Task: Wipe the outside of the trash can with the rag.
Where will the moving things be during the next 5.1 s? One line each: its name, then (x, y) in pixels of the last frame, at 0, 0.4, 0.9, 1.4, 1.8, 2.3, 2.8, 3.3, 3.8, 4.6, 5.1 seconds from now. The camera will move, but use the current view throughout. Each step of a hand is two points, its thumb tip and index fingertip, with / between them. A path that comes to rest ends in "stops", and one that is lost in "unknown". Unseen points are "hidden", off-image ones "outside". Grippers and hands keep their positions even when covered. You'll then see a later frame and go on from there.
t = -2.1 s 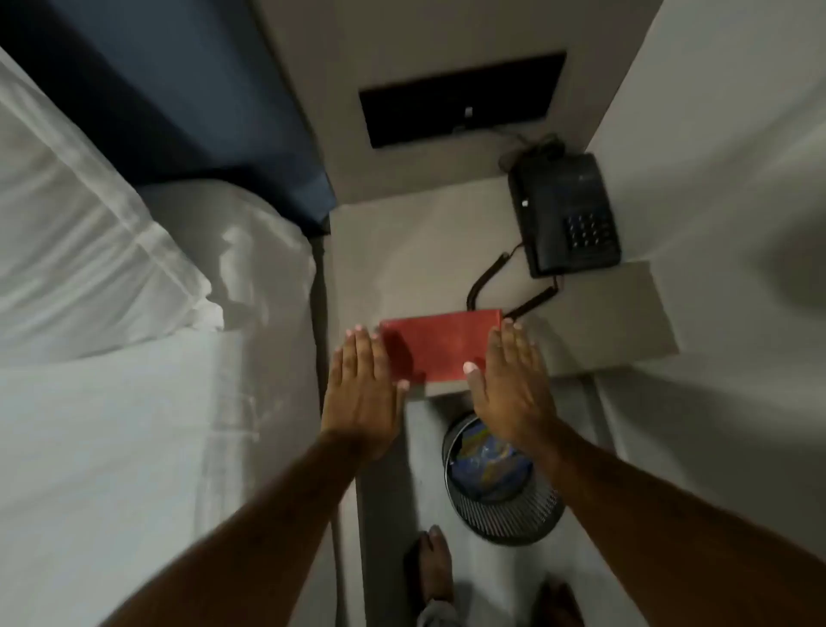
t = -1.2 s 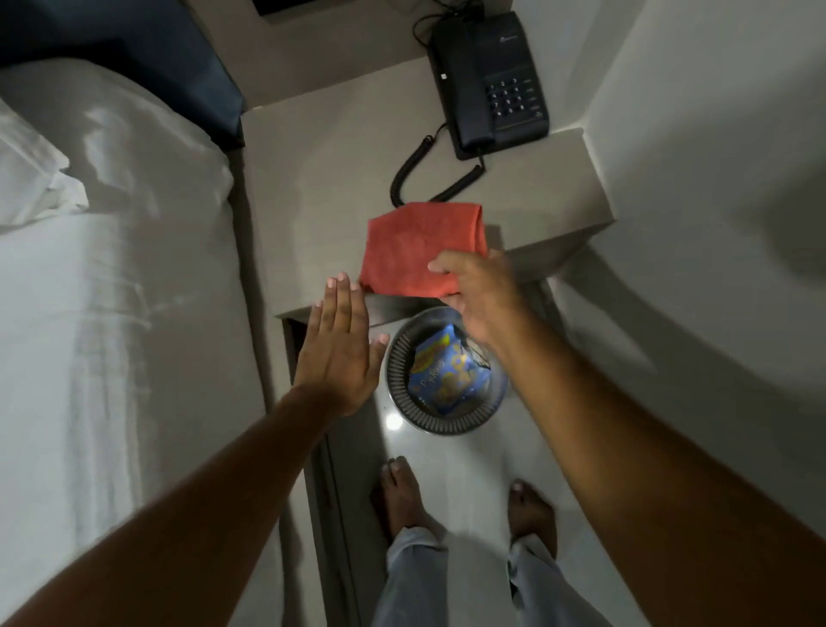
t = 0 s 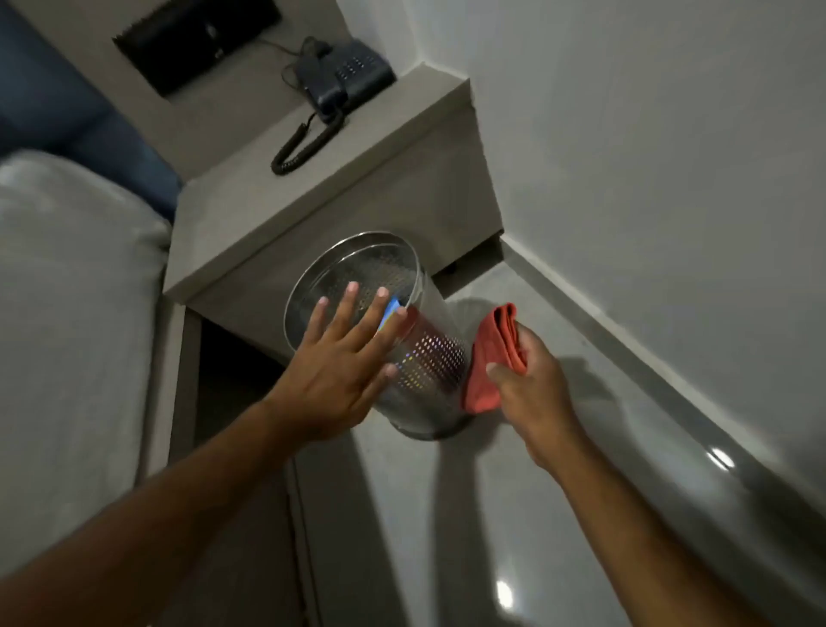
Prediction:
red rag: (494, 357) (446, 302) (440, 329) (425, 338) (438, 375) (428, 383) (383, 364) (414, 369) (397, 333) (430, 373) (455, 348)
perforated metal trash can: (387, 336) (384, 335) (385, 333) (359, 344) (345, 380) (331, 378) (332, 373) (343, 382) (354, 373) (347, 372) (372, 371)
left hand: (394, 368)/(401, 308) (405, 339)/(413, 271) (400, 334)/(413, 263) (386, 313)/(386, 254) (372, 295)/(331, 270) (343, 374)/(361, 300) (359, 320)/(355, 268) (339, 436)/(366, 328) (389, 377)/(392, 296) (355, 390)/(335, 298) (412, 319)/(316, 292)
right hand: (493, 369)/(496, 319) (446, 268)/(420, 266) (417, 318)/(421, 294) (428, 319)/(410, 310) (428, 357)/(411, 361) (398, 374)/(413, 355) (384, 330)/(359, 338) (406, 349)/(401, 329) (391, 317)/(393, 291) (424, 362)/(421, 350) (443, 359)/(434, 350)

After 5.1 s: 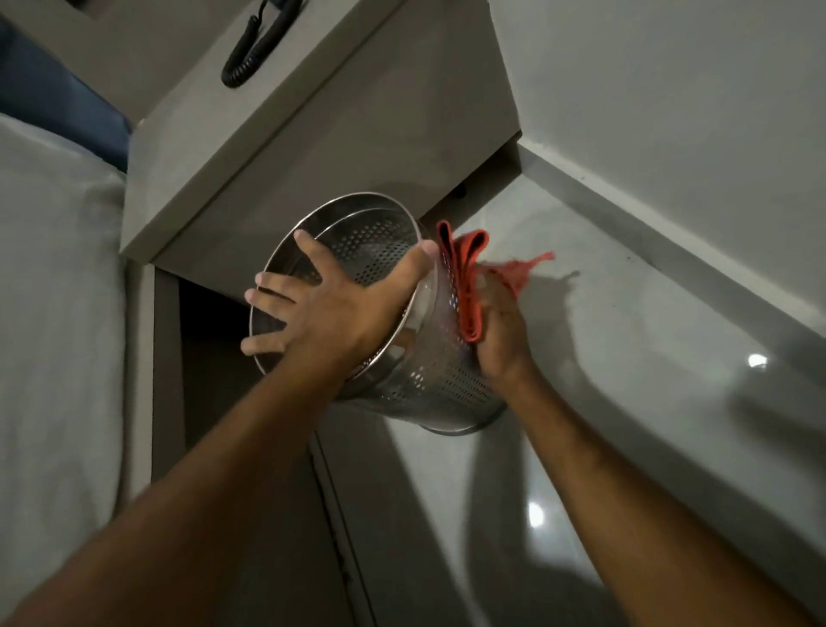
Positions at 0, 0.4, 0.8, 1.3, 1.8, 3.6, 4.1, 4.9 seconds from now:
red rag: (478, 278) (478, 285) (461, 241) (465, 286) (472, 334) (440, 274) (466, 347) (481, 344)
perforated metal trash can: (381, 317) (380, 308) (392, 292) (375, 289) (359, 326) (358, 357) (344, 362) (346, 319)
left hand: (423, 240)/(298, 224) (432, 205)/(317, 233) (442, 147)/(317, 237) (404, 270)/(373, 200) (413, 232)/(373, 197) (328, 206)/(320, 224) (387, 318)/(372, 228) (392, 241)/(357, 171)
right hand: (464, 293)/(452, 284) (475, 285)/(470, 255) (455, 250)/(453, 214) (442, 284)/(442, 263) (464, 328)/(447, 334) (445, 274)/(416, 280) (459, 333)/(439, 337) (405, 394)/(456, 342)

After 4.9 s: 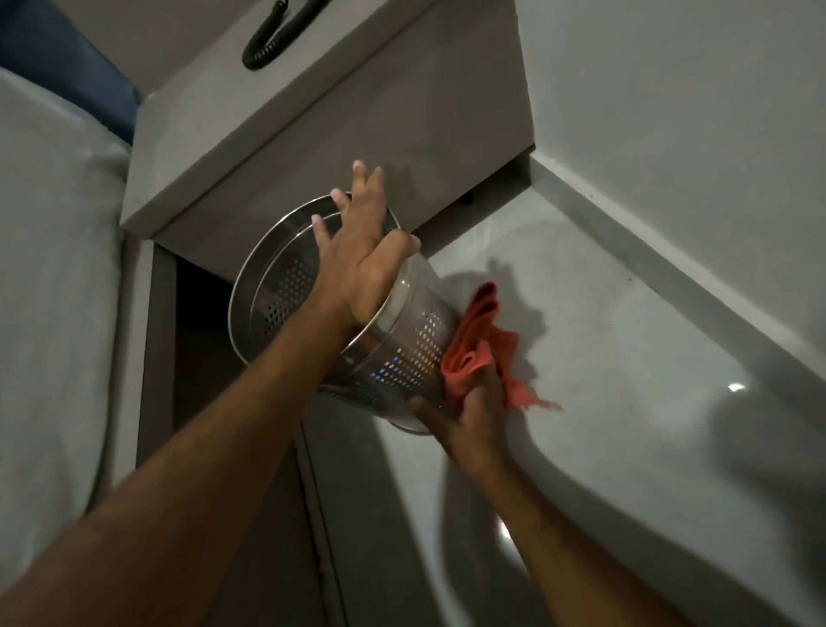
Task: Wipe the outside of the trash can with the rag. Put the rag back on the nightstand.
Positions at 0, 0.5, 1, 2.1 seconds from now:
red rag: (483, 352) (470, 245) hidden outside
perforated metal trash can: (351, 314) (321, 278) stops
left hand: (408, 239)/(378, 166) (350, 191)/(308, 166) unknown
right hand: (403, 395)/(457, 348) (478, 237)/(458, 212) unknown

